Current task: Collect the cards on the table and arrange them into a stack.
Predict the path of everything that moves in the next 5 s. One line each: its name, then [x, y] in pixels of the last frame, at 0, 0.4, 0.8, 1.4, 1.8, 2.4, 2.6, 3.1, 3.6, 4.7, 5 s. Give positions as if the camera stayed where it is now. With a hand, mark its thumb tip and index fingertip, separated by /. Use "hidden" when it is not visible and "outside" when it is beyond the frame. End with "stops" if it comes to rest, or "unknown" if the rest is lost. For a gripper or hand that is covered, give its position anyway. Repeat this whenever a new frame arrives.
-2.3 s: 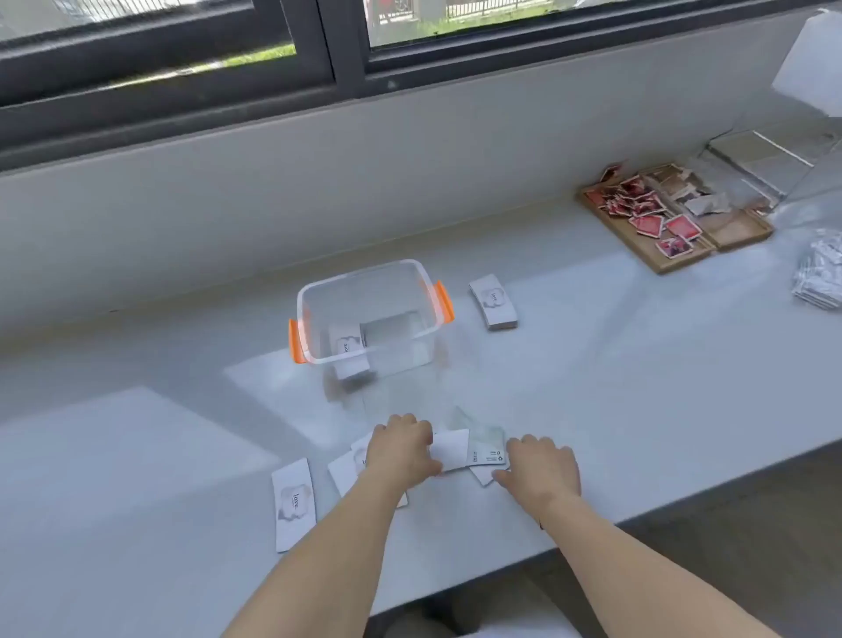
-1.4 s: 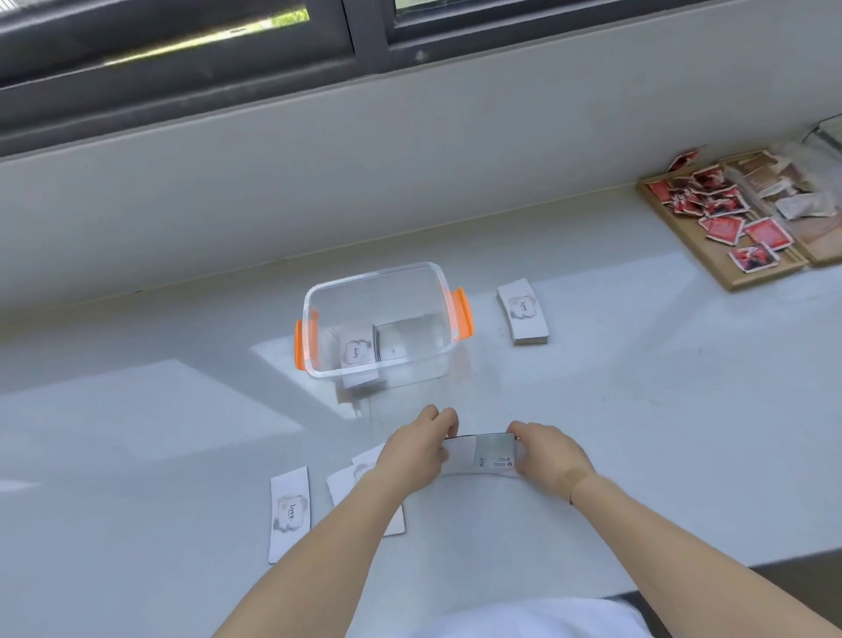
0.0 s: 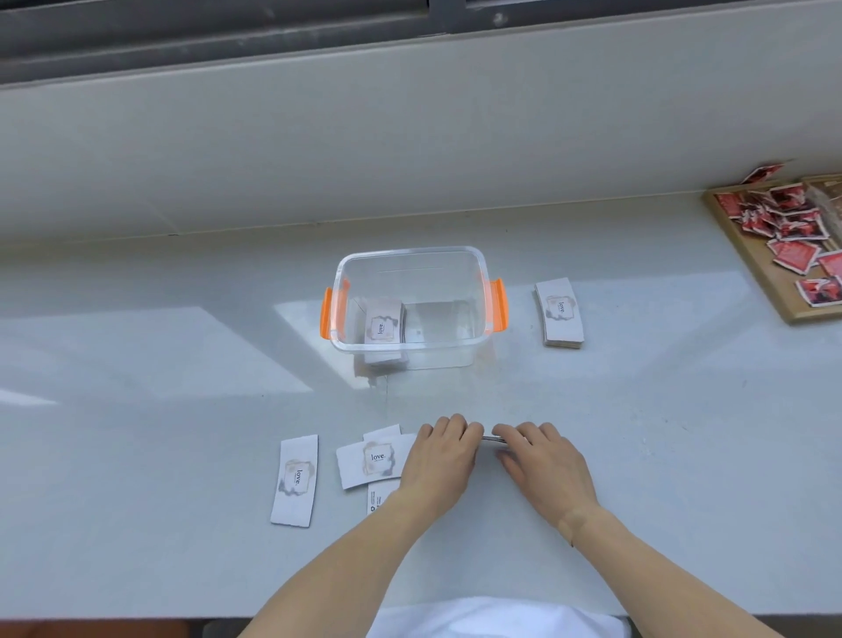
white card with love emblem: [376, 459] [381, 457] [381, 457] [449, 415] hidden hidden hidden hidden hidden hidden hidden
white card with small print: [383, 488] [383, 488] [383, 488] [383, 488] [383, 488] [383, 488] [383, 488] [395, 476] [383, 473] hidden hidden
left hand: [463, 461]/[471, 446] [386, 463]/[376, 430] [367, 468]/[363, 435] [423, 411]/[437, 406] [453, 439]/[486, 421] [476, 443]/[476, 432] [472, 448]/[475, 436] [398, 477]/[420, 433] [364, 449]/[373, 435] [474, 474]/[486, 433] [389, 466]/[404, 423]
right hand: [506, 458]/[504, 445] [508, 447]/[504, 440] [505, 454]/[497, 425] [495, 454]/[507, 396] [499, 453]/[503, 409] [500, 452]/[503, 442] [497, 457]/[506, 447] [496, 458]/[492, 433] [490, 466]/[492, 426] [488, 455]/[491, 436] [489, 457]/[492, 442]

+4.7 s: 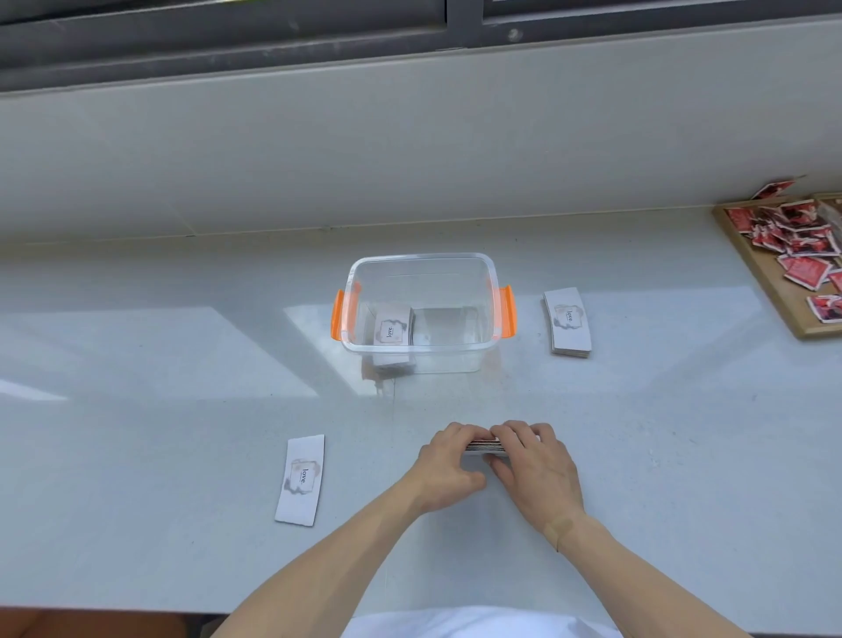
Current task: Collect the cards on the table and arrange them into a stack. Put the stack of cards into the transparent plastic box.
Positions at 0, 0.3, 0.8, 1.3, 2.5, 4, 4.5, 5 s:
stack of white cards: [485, 446] [482, 447] [482, 446] [483, 448] [485, 445] [509, 457] [523, 437] [582, 345]
white card with love emblem: [301, 479] [301, 479] [300, 483] [319, 469] hidden hidden hidden hidden
left hand: [479, 478]/[491, 439] [394, 468]/[410, 426] [281, 509]/[331, 447] [317, 455]/[329, 436] [467, 463]/[483, 436] [505, 481]/[506, 415] [508, 429]/[510, 415] [560, 344]/[562, 340]
right hand: [493, 461]/[496, 442] [494, 463]/[498, 448] [496, 461]/[498, 445] [497, 464]/[499, 448] [493, 459]/[495, 433] [493, 459]/[490, 449] [512, 440]/[510, 421] [587, 351]/[590, 338]

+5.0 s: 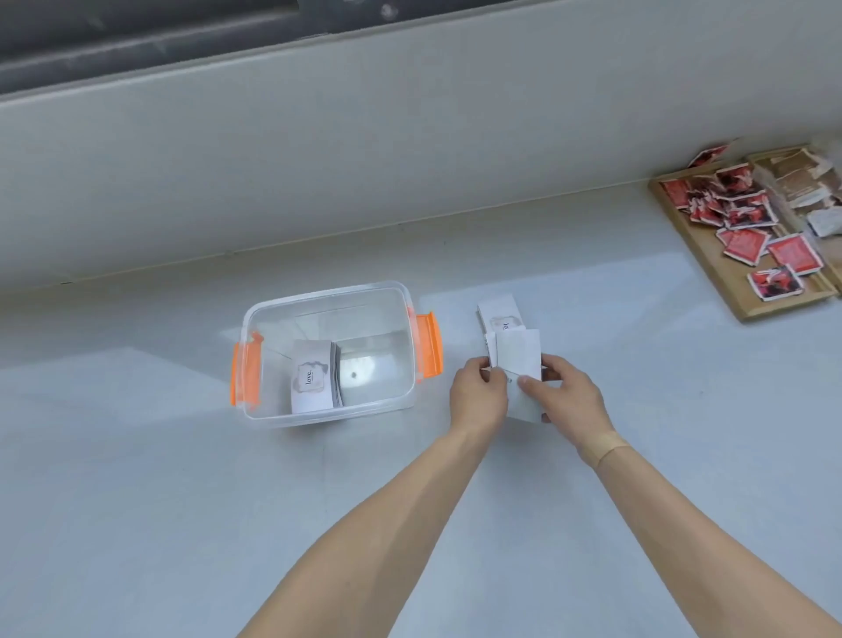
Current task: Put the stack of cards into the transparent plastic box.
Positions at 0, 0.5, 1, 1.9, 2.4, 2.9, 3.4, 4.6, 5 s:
stack of white cards: [518, 368] [501, 321] [502, 333] [431, 520] [389, 543] [392, 533] [387, 532] [399, 529] [401, 528]
left hand: [494, 372]/[497, 364] [491, 325]/[486, 328] [497, 343]/[493, 346] [406, 558]/[410, 487] [368, 566]/[373, 519] [368, 558]/[371, 533] [261, 551]/[255, 514] [379, 510]/[394, 496] [393, 564]/[390, 497]
right hand: [523, 377]/[526, 359] [504, 320]/[522, 305] [501, 343]/[517, 354] [445, 542]/[442, 511] [406, 560]/[394, 531] [397, 570]/[404, 528] [393, 550]/[400, 524] [405, 557]/[405, 528] [415, 555]/[398, 516]

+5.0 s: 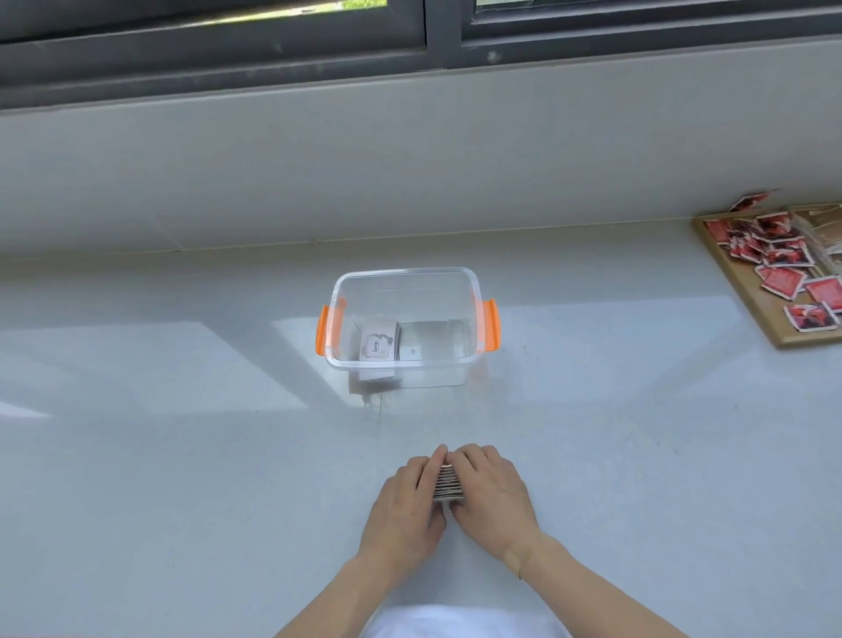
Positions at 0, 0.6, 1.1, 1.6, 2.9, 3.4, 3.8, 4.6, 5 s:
stack of white cards: [449, 481] [460, 488] [461, 486] [444, 481] [452, 463] [455, 464] [441, 442] [409, 365] [414, 306]
left hand: [438, 513]/[441, 453] [427, 508]/[440, 475] [422, 506]/[436, 474] [423, 496]/[438, 466] [466, 498]/[437, 428] [459, 493]/[445, 432] [442, 467]/[411, 413] [396, 368]/[398, 359] [405, 302]/[392, 305]
right hand: [459, 507]/[447, 470] [474, 502]/[470, 472] [481, 524]/[499, 447] [452, 507]/[444, 475] [440, 483]/[442, 454] [440, 479]/[441, 451] [439, 468]/[444, 441] [450, 318]/[441, 328] [455, 266]/[468, 249]

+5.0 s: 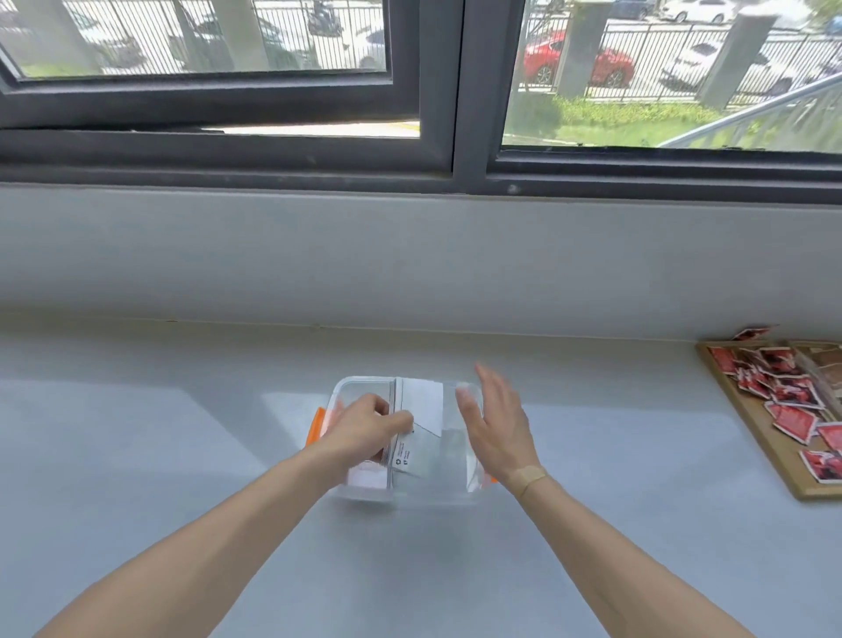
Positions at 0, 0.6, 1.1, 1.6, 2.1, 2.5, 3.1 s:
stack of white cards: [417, 426] [438, 454] [445, 462] [443, 463] [450, 461] stops
left hand: [408, 423]/[393, 421] [433, 450]/[422, 450] [435, 455]/[427, 465] [438, 462]/[423, 454] [431, 464]/[426, 460] [427, 465]/[425, 479] [422, 465]/[423, 482]

